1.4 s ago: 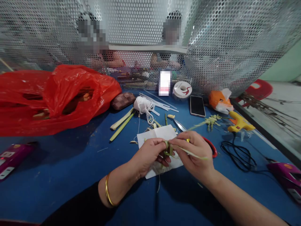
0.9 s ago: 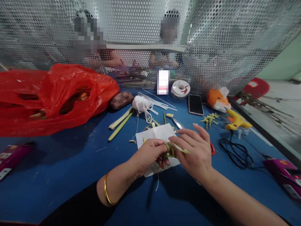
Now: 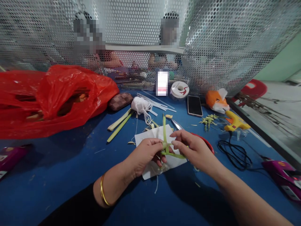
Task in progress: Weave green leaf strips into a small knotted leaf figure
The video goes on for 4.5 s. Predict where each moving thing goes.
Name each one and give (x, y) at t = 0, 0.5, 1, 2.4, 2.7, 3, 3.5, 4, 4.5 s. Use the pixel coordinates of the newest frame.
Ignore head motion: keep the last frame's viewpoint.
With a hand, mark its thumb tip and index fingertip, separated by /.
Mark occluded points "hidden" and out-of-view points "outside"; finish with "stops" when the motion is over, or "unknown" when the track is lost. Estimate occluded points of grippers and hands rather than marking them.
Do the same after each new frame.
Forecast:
left hand: (169, 145)/(174, 152) (167, 146)/(170, 152) (168, 144)/(169, 151) (165, 148)/(171, 151) (165, 150)/(171, 153) (166, 150)/(173, 152) (164, 144)/(175, 149) (167, 136)/(174, 152) (165, 134)/(169, 145)
right hand: (173, 141)/(170, 140) (176, 148)/(173, 148) (179, 138)/(176, 139) (182, 143)/(184, 152) (181, 145)/(189, 154) (179, 147)/(185, 155) (181, 148)/(187, 156) (174, 144)/(179, 153) (176, 144)/(175, 143)

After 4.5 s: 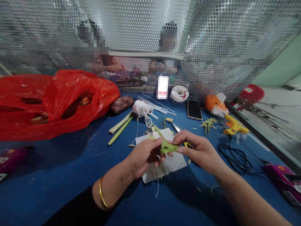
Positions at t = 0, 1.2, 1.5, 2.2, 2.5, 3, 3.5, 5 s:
woven green leaf strip figure: (166, 147) (166, 150) (167, 154) (166, 153) (170, 159) (173, 162) (171, 159) (156, 137)
left hand: (166, 138)/(170, 148) (167, 140)/(170, 152) (171, 145)/(173, 161) (169, 144)/(174, 157) (175, 149)/(179, 164) (178, 154)/(185, 171) (172, 153)/(182, 163) (166, 138)/(165, 133)
right hand: (176, 148)/(176, 146) (173, 148)/(175, 147) (170, 151)/(176, 151) (171, 142)/(172, 148) (170, 145)/(171, 148) (175, 139)/(179, 145) (174, 137)/(178, 144) (158, 170)/(166, 185)

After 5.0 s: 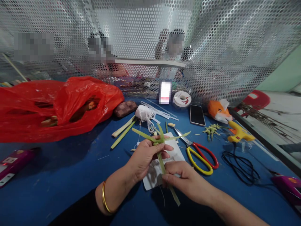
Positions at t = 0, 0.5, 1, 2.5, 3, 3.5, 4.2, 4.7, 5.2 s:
woven green leaf strip figure: (159, 142) (163, 147) (164, 147) (157, 141) (164, 142) (173, 156) (176, 161) (177, 172) (180, 180)
left hand: (168, 144)/(168, 139) (172, 150)/(173, 151) (170, 149)/(167, 151) (167, 143)/(160, 144) (168, 146)/(170, 143) (177, 151)/(179, 160) (180, 157)/(187, 172) (189, 172)/(189, 187) (198, 191)/(201, 217)
right hand: (160, 176)/(169, 193) (175, 146)/(174, 144) (175, 147)/(175, 152) (180, 144)/(180, 149) (205, 130)/(205, 130) (176, 149)/(177, 153) (174, 148)/(178, 158) (174, 153)/(175, 159) (169, 155)/(173, 163)

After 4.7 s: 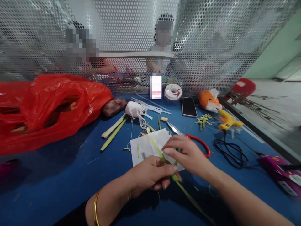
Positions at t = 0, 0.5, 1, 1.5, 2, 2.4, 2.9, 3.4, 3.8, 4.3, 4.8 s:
woven green leaf strip figure: (169, 167) (172, 176) (164, 155) (164, 156) (166, 158) (172, 171) (175, 159) (171, 167) (171, 168) (154, 134) (157, 140)
left hand: (180, 166)/(182, 181) (190, 184)/(194, 209) (164, 142)/(176, 160) (167, 146)/(172, 161) (172, 154)/(174, 168) (172, 155)/(182, 176) (174, 155)/(172, 167) (181, 173)/(182, 183) (182, 175)/(183, 184) (157, 137)/(158, 134) (163, 143)/(163, 141)
right hand: (165, 148)/(167, 155) (160, 151)/(164, 159) (175, 132)/(177, 147) (164, 145)/(169, 152) (167, 139)/(172, 152) (161, 152)/(164, 161) (166, 143)/(167, 149) (162, 153)/(165, 162) (160, 153)/(163, 162) (170, 136)/(172, 137) (152, 156)/(155, 164)

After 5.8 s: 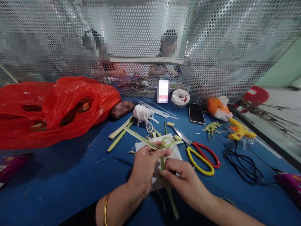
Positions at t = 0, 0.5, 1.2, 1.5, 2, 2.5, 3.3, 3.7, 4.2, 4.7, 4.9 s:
woven green leaf strip figure: (163, 146) (166, 143) (169, 149) (169, 149) (168, 148) (166, 152) (164, 148) (169, 160) (173, 169) (175, 171) (178, 180)
left hand: (169, 148)/(164, 143) (167, 141)/(167, 140) (173, 153)/(166, 146) (173, 152)/(166, 146) (170, 148)/(169, 146) (175, 154)/(169, 154) (165, 140)/(166, 146) (179, 158)/(176, 165) (183, 172)/(181, 177) (181, 162)/(184, 177) (189, 177)/(187, 188)
right hand: (161, 171)/(175, 181) (163, 164)/(171, 177) (164, 165)/(174, 180) (163, 166)/(174, 181) (174, 148)/(172, 150) (175, 158)/(175, 167) (177, 155)/(178, 166) (174, 152)/(175, 156) (175, 153)/(179, 158) (183, 143)/(181, 145) (169, 159)/(172, 167)

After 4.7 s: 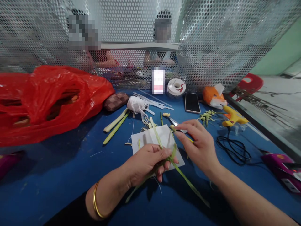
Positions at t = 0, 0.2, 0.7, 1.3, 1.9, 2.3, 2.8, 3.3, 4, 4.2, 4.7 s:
woven green leaf strip figure: (169, 158) (172, 166) (172, 164) (173, 163) (174, 159) (172, 154) (171, 158) (172, 159) (171, 160) (172, 162) (158, 136)
left hand: (175, 150)/(178, 163) (182, 163)/(181, 173) (186, 169)/(187, 180) (186, 165)/(189, 181) (177, 158)/(174, 164) (177, 155)/(177, 157) (179, 159)/(178, 166) (181, 159)/(182, 170) (177, 157)/(176, 164) (178, 162)/(178, 169) (163, 135)/(164, 136)
right hand: (177, 132)/(175, 134) (163, 148)/(166, 155) (164, 148)/(167, 153) (164, 145)/(167, 150) (167, 140)/(169, 146) (166, 143)/(172, 148) (164, 146)/(172, 150) (162, 146)/(170, 150) (168, 139)/(166, 140) (169, 139)/(168, 139) (179, 139)/(175, 144)

